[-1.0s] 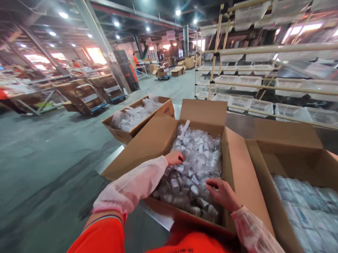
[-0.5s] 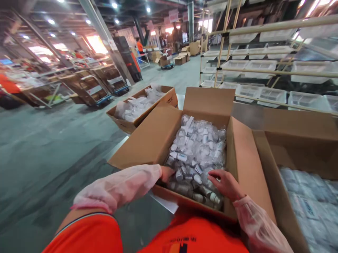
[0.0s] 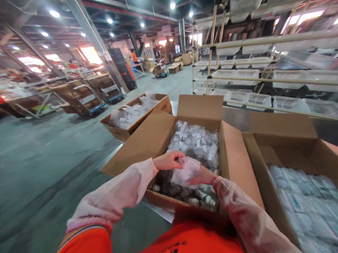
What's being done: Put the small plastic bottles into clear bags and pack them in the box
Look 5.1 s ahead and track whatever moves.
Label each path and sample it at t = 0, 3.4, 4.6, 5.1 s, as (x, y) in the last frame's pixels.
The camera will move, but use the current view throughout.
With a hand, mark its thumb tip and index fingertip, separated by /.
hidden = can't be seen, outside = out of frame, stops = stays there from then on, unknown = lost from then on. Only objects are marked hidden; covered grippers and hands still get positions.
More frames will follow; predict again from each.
clear bubble-wrap bag: (186, 172) (215, 193) (223, 188) (323, 182)
left hand: (182, 168)/(184, 166) (205, 207)/(209, 195) unknown

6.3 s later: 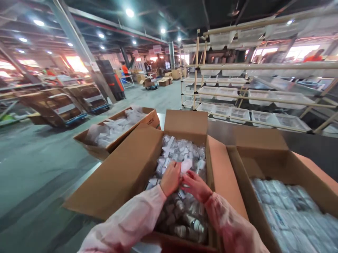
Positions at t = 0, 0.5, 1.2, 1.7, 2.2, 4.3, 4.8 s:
clear bubble-wrap bag: (186, 167) (193, 183) (194, 185) (185, 225) (192, 206) hidden hidden
small white plastic bottle: hidden (193, 191) (188, 199) (188, 202) (188, 206) hidden hidden
left hand: (181, 176)/(181, 166) (186, 178)/(187, 179) (187, 188)/(182, 188) (183, 207)/(184, 202) (183, 214)/(188, 199) (175, 167)/(172, 165) (181, 158)/(182, 162)
right hand: (186, 175)/(185, 172) (199, 186)/(193, 181) (197, 203)/(198, 195) (197, 216)/(198, 203) (201, 207)/(207, 205) (179, 186)/(177, 188) (176, 182)/(177, 188)

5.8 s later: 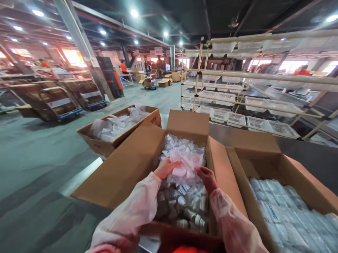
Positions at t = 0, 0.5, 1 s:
clear bubble-wrap bag: (185, 166) (189, 161) (195, 179)
left hand: (182, 162)/(181, 165) (184, 167)/(184, 165) (187, 183)/(186, 177)

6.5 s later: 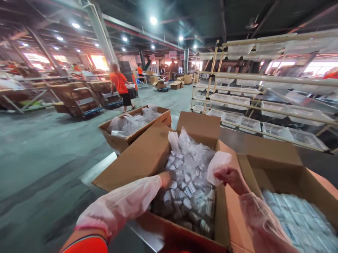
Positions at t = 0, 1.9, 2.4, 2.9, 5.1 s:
clear bubble-wrap bag: (218, 167) hidden (207, 180) (207, 194) hidden
right hand: (215, 171)/(219, 174) (199, 209)/(198, 182) (213, 192)/(214, 198) unknown

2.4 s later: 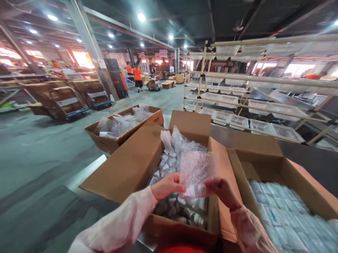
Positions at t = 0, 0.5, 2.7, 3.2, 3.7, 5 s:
clear bubble-wrap bag: (199, 174) (199, 186) hidden hidden hidden hidden
clear bubble-wrap bag: hidden hidden hidden (186, 158) (191, 164) (206, 184)
left hand: (185, 185)/(189, 178) (190, 191)/(189, 189) (173, 171)/(172, 168) (182, 160)/(186, 156) (190, 156)/(189, 158) (164, 188)/(168, 189)

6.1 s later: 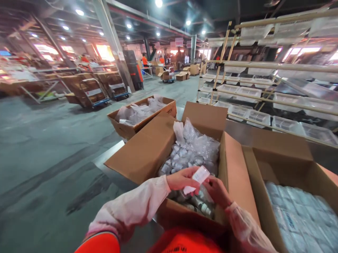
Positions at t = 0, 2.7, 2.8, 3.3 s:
clear bubble-wrap bag: hidden (201, 182) (202, 188) (216, 169)
small white plastic bottle: (196, 180) hidden hidden (214, 183)
left hand: (200, 184)/(205, 176) (206, 196)/(217, 186) (201, 184)/(215, 171) (212, 179)/(212, 181)
right hand: (204, 179)/(203, 183) (214, 196)/(207, 169) (210, 187)/(212, 184) (216, 190)/(210, 176)

